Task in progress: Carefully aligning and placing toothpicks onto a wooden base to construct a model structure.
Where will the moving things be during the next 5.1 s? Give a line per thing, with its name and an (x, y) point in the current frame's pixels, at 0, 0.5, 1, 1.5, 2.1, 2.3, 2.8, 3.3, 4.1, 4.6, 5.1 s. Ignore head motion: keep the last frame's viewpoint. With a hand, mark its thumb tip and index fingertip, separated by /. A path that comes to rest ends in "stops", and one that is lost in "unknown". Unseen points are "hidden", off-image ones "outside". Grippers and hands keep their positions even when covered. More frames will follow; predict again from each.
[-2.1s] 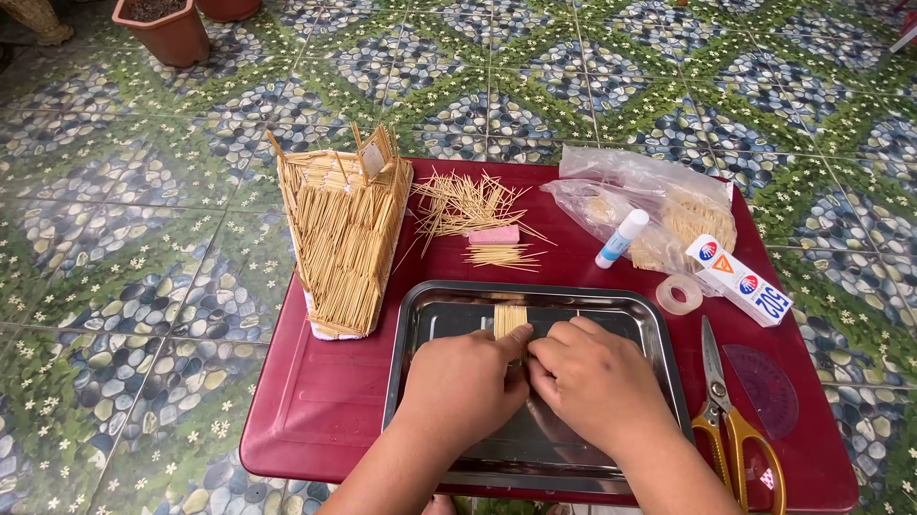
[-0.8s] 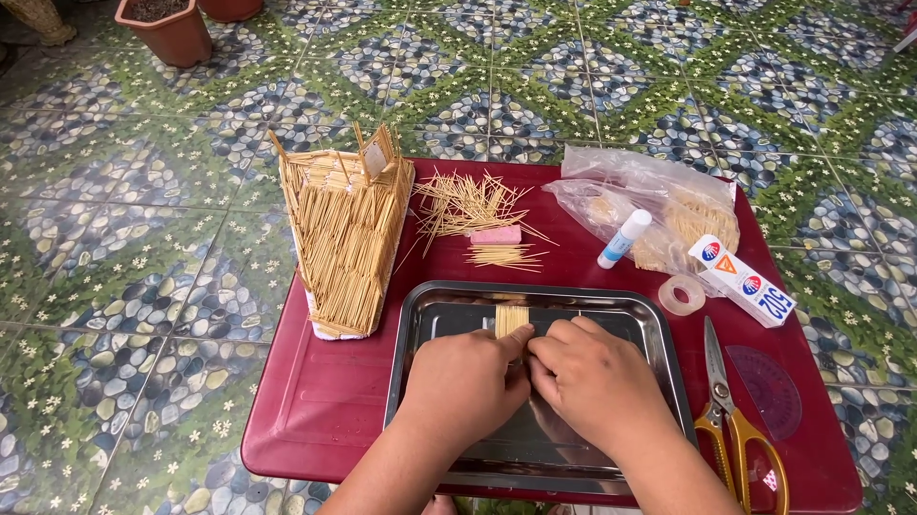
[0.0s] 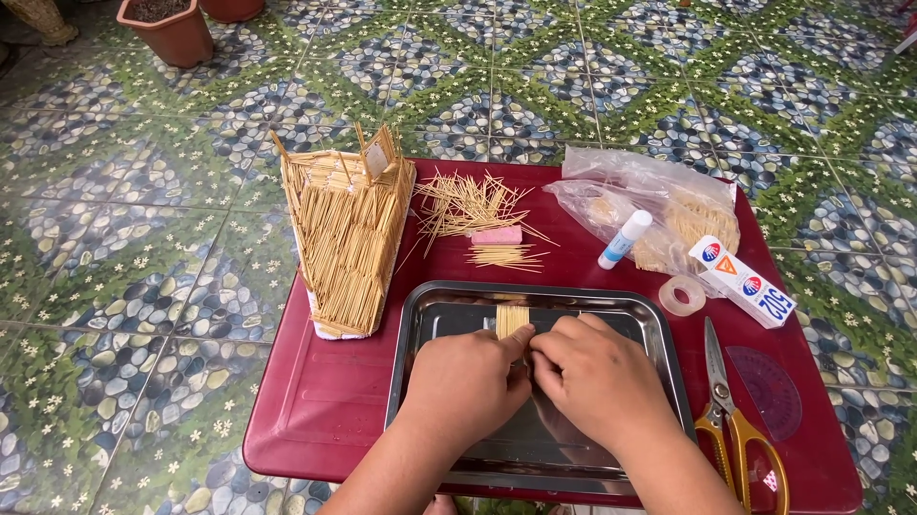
left hand: (517, 368)/(529, 331) (519, 369)/(525, 331) (528, 371)/(523, 356) (515, 376)/(527, 347) (513, 375)/(521, 363) (516, 377)/(521, 366) (514, 375)/(522, 363) (515, 389)/(518, 370) stops
right hand: (539, 356)/(542, 357) (557, 336)/(533, 308) (553, 334)/(537, 324) (560, 348)/(540, 342) (561, 348)/(537, 330) (562, 347)/(541, 336) (558, 341)/(537, 324) (550, 341)/(534, 330) (550, 345)/(548, 353) (561, 348)/(535, 324) (549, 352)/(537, 361)

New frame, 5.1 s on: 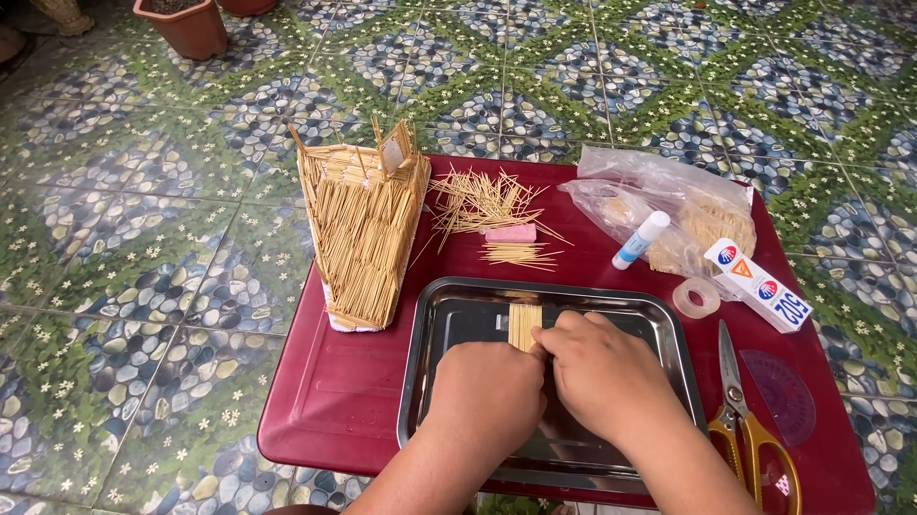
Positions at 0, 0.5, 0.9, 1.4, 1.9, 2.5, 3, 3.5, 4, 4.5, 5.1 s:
wooden toothpick: hidden hidden hidden hidden hidden hidden hidden hidden (528, 347) (549, 319) (539, 320)
left hand: (529, 382)/(529, 368) (528, 382)/(527, 374) (526, 383)/(533, 355) (522, 379)/(530, 371) (531, 381)/(524, 383) (526, 380)/(527, 378) (534, 375)/(535, 357) (493, 329)/(509, 331) (538, 314)/(561, 299) (553, 331)/(549, 331) (545, 330)/(541, 338)
right hand: (561, 350)/(548, 359) (562, 351)/(547, 358) (559, 345)/(544, 348) (557, 334)/(540, 312) (548, 340)/(548, 340) (555, 336)/(540, 332) (572, 325)/(539, 305) (619, 323)/(581, 300) (537, 347)/(536, 343) (577, 339)/(568, 312) (588, 353)/(565, 341)

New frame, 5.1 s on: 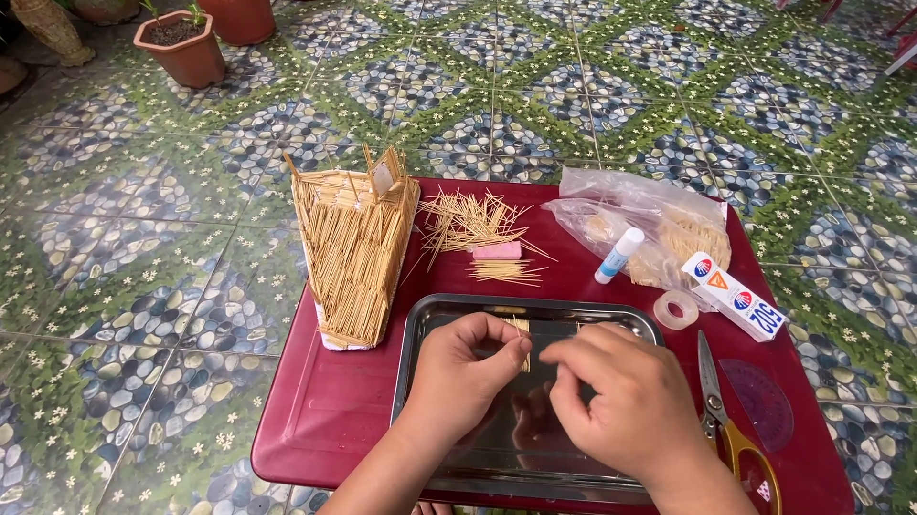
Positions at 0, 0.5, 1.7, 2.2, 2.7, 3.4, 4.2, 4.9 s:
wooden toothpick: (521, 333) (523, 327) (548, 349) (549, 355) (552, 350) (540, 332) (546, 353) (544, 335)
left hand: (527, 343)/(524, 351) (529, 343)/(525, 349) (536, 365)/(531, 370) (558, 360)/(540, 384) (552, 366)/(545, 377) (524, 345)/(523, 352) (545, 360)/(540, 373) (537, 347)/(528, 359)
right hand: (566, 365)/(544, 353) (557, 376)/(540, 375) (565, 336)/(562, 343) (553, 347)/(551, 361) (567, 331)/(561, 340) (556, 339)/(555, 344) (552, 342)/(553, 354) (553, 370)/(566, 306)

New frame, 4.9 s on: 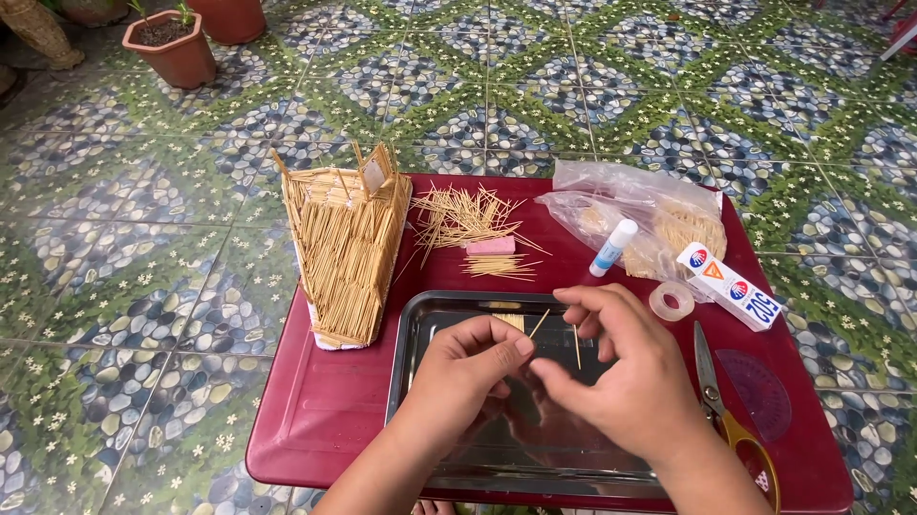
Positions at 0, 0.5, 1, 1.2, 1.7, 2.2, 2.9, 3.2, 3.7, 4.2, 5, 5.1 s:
wooden toothpick: (536, 329) (537, 332) (537, 331) (534, 330) (542, 345) (542, 323) (524, 343) (524, 351) stops
left hand: (530, 341)/(521, 353) (533, 343)/(534, 355) (534, 343)/(534, 355) (530, 345)/(524, 354) (531, 350)/(527, 353) (509, 341)/(507, 330) (511, 350)/(522, 329) (509, 360)/(527, 333) stops
right hand: (545, 364)/(557, 298) (529, 375)/(541, 303) (532, 372)/(541, 304) (522, 391)/(538, 293) (558, 353)/(554, 354) (557, 328)/(556, 337) (534, 355)/(535, 353) (532, 358)/(543, 365) stops

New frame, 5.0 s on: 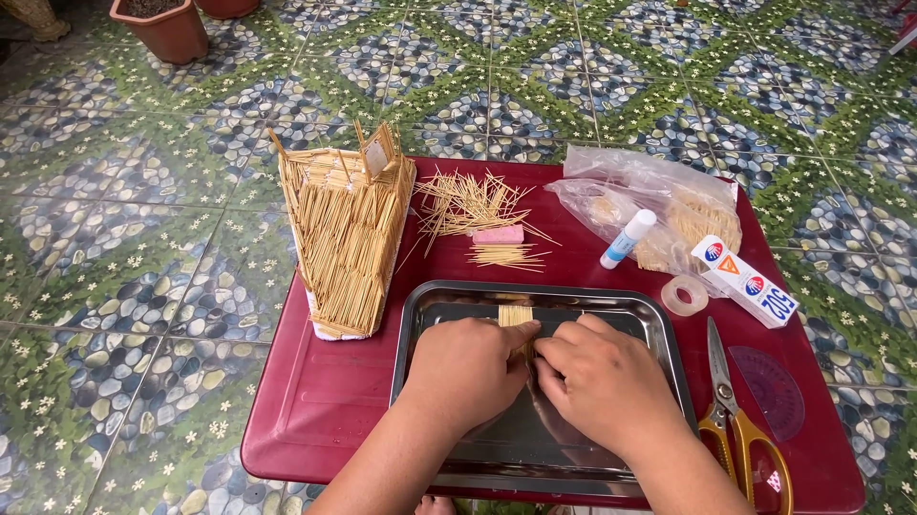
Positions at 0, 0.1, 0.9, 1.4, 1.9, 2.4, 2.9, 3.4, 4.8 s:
left hand: (517, 357)/(532, 329) (518, 357)/(533, 329) (514, 358)/(532, 330) (519, 357)/(533, 331) (519, 360)/(531, 331) (519, 359)/(523, 347) (508, 366)/(523, 344) (500, 380)/(527, 344) (508, 371)/(524, 354)
right hand: (540, 361)/(550, 364) (541, 359)/(551, 364) (542, 361)/(549, 362) (551, 375)/(561, 379) (549, 377)/(557, 378) (559, 368)/(552, 364) (559, 359)/(544, 343) (554, 356)/(537, 330) (551, 342)/(531, 309)

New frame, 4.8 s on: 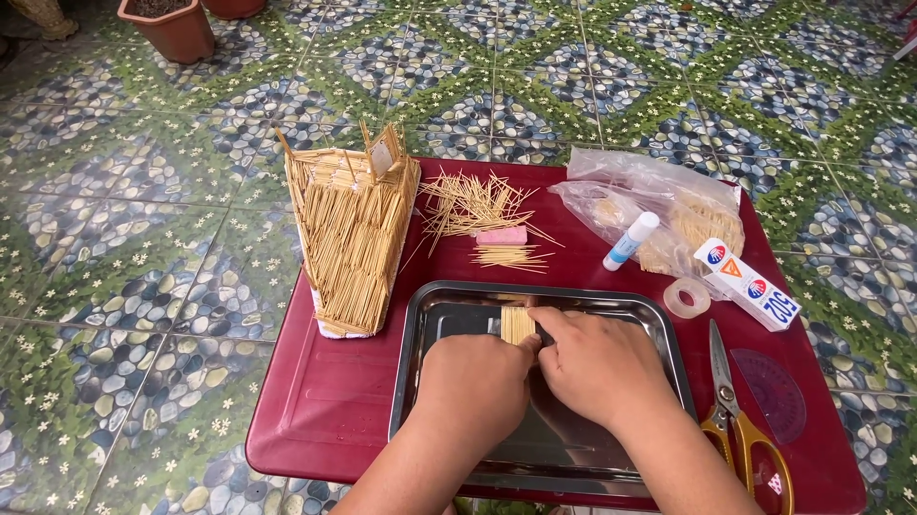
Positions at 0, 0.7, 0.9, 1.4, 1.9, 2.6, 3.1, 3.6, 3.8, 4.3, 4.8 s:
left hand: (510, 370)/(525, 354) (512, 368)/(521, 359) (514, 367)/(527, 350) (514, 361)/(528, 353) (514, 364)/(520, 359) (518, 362)/(522, 359) (516, 360)/(526, 358) (520, 365)/(528, 355) (518, 365)/(531, 351) (507, 339)/(523, 323) (493, 309)/(506, 306)
right hand: (553, 342)/(534, 309) (549, 338)/(533, 313) (551, 340)/(533, 310) (551, 340)/(537, 318) (550, 339)/(534, 312) (553, 339)/(535, 309) (562, 334)/(535, 308) (564, 338)/(536, 310) (564, 337)/(535, 307) (574, 336)/(541, 307) (729, 313)/(702, 303)

